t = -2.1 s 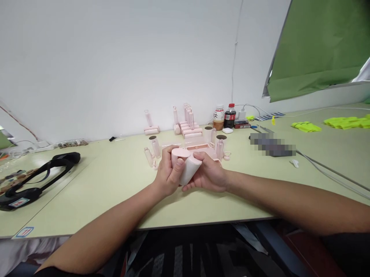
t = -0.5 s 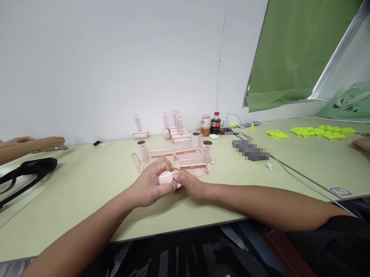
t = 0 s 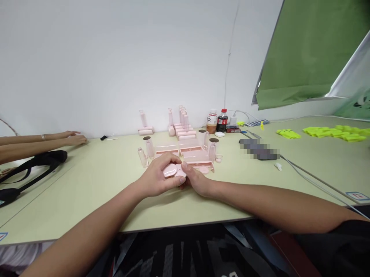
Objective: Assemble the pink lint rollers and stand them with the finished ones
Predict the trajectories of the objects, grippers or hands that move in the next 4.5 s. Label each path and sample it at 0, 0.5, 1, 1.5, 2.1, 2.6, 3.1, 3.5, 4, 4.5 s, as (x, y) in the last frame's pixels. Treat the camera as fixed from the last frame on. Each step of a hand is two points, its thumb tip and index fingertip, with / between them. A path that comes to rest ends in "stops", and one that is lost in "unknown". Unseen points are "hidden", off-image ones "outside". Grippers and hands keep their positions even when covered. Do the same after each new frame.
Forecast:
pink lint roller head with white roll: (175, 172) (174, 172) (174, 174) (175, 174) (175, 174) (177, 174) (185, 161) (192, 152) (190, 157) (190, 159)
pink lint roller handle: (142, 157) (142, 157) (142, 157) (142, 157) (142, 157) (142, 157) (142, 157) (142, 159) (167, 158) (170, 164)
left hand: (183, 177)/(180, 168) (187, 179)/(185, 171) (187, 179)/(185, 171) (189, 180)/(186, 172) (188, 179)/(186, 172) (190, 182)/(188, 164) (139, 141)/(136, 135) (147, 155)/(142, 158) (168, 162)/(171, 156) (173, 170)/(172, 163)
right hand: (182, 160)/(175, 179) (179, 163)/(178, 180) (181, 163)/(179, 183) (181, 163)/(180, 185) (183, 163)/(176, 184) (181, 166)/(174, 184) (198, 147)/(178, 159) (208, 135)/(183, 150) (204, 138)/(180, 155) (202, 140)/(181, 157)

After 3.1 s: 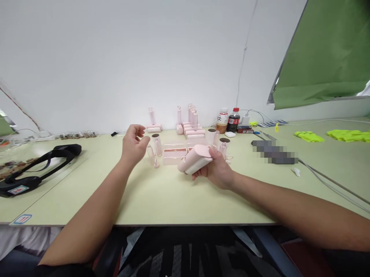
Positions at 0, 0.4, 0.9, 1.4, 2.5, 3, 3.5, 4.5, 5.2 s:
pink lint roller head with white roll: (195, 160) (202, 151) (200, 156) (200, 158) (196, 169) (200, 179) (208, 161) (210, 158) (206, 163)
pink lint roller handle: (151, 155) (152, 156) (177, 157) (180, 162) (178, 170) (179, 175) (180, 154) (182, 155) (181, 161)
pink hanging loop: (156, 163) (156, 163) hidden hidden hidden hidden hidden (163, 155) (167, 160)
left hand: (149, 138)/(146, 132) (156, 152)/(151, 155) (178, 160)/(180, 154) (182, 169)/(182, 162) (183, 174)/(179, 172) (169, 145)/(176, 153) (164, 164)/(157, 165) (173, 161)/(170, 158) (169, 164)/(165, 168)
right hand: (209, 147)/(187, 157) (220, 135)/(193, 149) (216, 138)/(190, 154) (214, 139)/(190, 156) (202, 148)/(184, 171) (210, 190)/(182, 173) (211, 168)/(192, 153) (211, 164)/(196, 152) (201, 170)/(193, 161)

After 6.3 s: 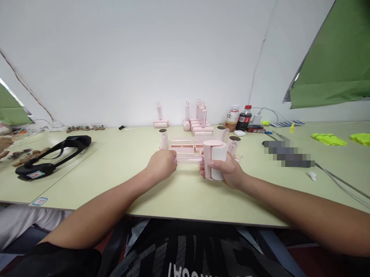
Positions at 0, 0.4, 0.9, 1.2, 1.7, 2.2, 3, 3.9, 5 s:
pink lint roller head with white roll: (214, 160) (218, 156) (217, 155) (217, 158) (215, 156) (217, 153) (207, 135) (190, 152) (191, 152)
pink lint roller handle: (189, 158) (190, 155) (190, 155) (191, 157) (188, 157) (193, 157) (214, 167) (210, 176) (210, 179)
pink hanging loop: hidden hidden hidden hidden hidden hidden (217, 186) (224, 191) (222, 193)
translucent pink roller cover: (184, 156) (184, 156) (184, 156) (184, 156) (184, 156) (184, 156) (185, 155) (183, 138) (187, 143)
left hand: (173, 160)/(171, 165) (175, 160)/(176, 161) (173, 158)/(173, 158) (172, 162)/(173, 163) (177, 159)/(175, 161) (191, 164)/(182, 163) (181, 163)/(183, 148) (176, 140)/(175, 138) (182, 151)/(183, 142)
right hand: (208, 163)/(203, 158) (212, 160)/(205, 154) (214, 157)/(204, 152) (213, 159)/(205, 155) (211, 158)/(202, 154) (226, 130)/(201, 148) (205, 154)/(206, 156) (195, 167)/(201, 167) (196, 169)/(206, 170)

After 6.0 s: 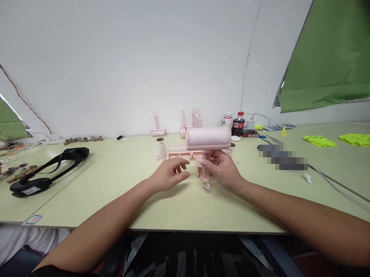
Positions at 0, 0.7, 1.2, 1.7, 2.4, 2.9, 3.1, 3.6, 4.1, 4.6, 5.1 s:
pink lint roller head with white roll: (209, 142) (203, 143) (203, 146) (203, 146) (169, 99) (163, 125) (169, 129) (180, 139) (184, 140) stops
pink lint roller handle: (206, 167) (201, 166) (201, 169) (199, 169) (163, 113) (156, 125) (162, 125) (174, 128) (182, 126) stops
pink hanging loop: (207, 186) (200, 182) (199, 184) hidden hidden hidden hidden hidden hidden (183, 114) (183, 113)
translucent pink roller cover: (209, 136) (203, 136) (203, 140) (203, 140) (170, 94) (164, 122) (170, 127) (180, 138) (184, 140) hidden hidden
left hand: (189, 174)/(190, 164) (206, 190)/(201, 191) (206, 192)/(195, 191) (205, 190)/(196, 191) (163, 123)/(160, 128) (155, 121)/(154, 121) (161, 120)/(159, 121) (174, 121)/(172, 122) (182, 119)/(179, 120) (186, 145)/(184, 140) (185, 142)/(182, 139)
right hand: (200, 161)/(204, 158) (197, 166)/(201, 163) (195, 168)/(199, 164) (195, 169)/(201, 166) (198, 163)/(195, 158) (197, 167)/(193, 163) (196, 169)/(193, 165) (196, 171)/(193, 168) (194, 172)/(192, 169) (192, 177)/(190, 174) (190, 179)/(188, 177)

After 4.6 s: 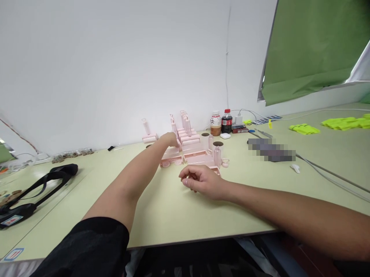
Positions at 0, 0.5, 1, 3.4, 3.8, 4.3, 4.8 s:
white adhesive paper roll: (149, 147) (149, 147) hidden hidden (193, 164) (192, 167) (187, 175)
left hand: (178, 148)/(176, 143) (177, 145)/(175, 143) (178, 143)/(175, 140) (181, 181)/(183, 179) (185, 177)/(185, 172) (175, 161)/(180, 155) (176, 159)/(175, 161)

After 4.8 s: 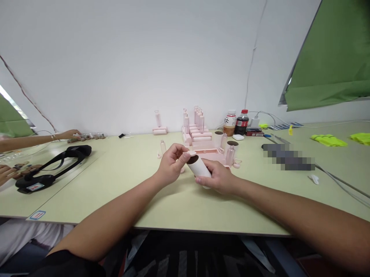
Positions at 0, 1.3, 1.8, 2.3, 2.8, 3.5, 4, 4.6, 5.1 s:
white adhesive paper roll: (199, 169) (207, 170) (207, 169) (206, 160) (203, 155) (197, 160) (199, 176) (197, 198) (199, 171)
round pink end cap: (190, 154) (202, 153) (206, 152) (216, 148) (220, 158) (205, 173) (200, 175) (199, 201) (209, 168)
round pink end cap: hidden hidden (180, 171) (187, 153) (184, 151) (187, 146) hidden hidden (188, 178)
left hand: (190, 152)/(187, 154) (182, 160)/(185, 156) (184, 176)/(177, 173) (189, 151)/(179, 155) (186, 152)/(184, 141) (188, 159)/(172, 131) (178, 156)/(185, 141) (182, 162)/(183, 154) (179, 150)/(178, 152)
right hand: (195, 180)/(193, 172) (200, 166)/(197, 152) (202, 160)/(203, 152) (206, 153)/(207, 144) (206, 155)/(210, 151) (196, 167)/(196, 166) (201, 177)/(188, 176) (202, 214)/(182, 189) (209, 169)/(189, 165)

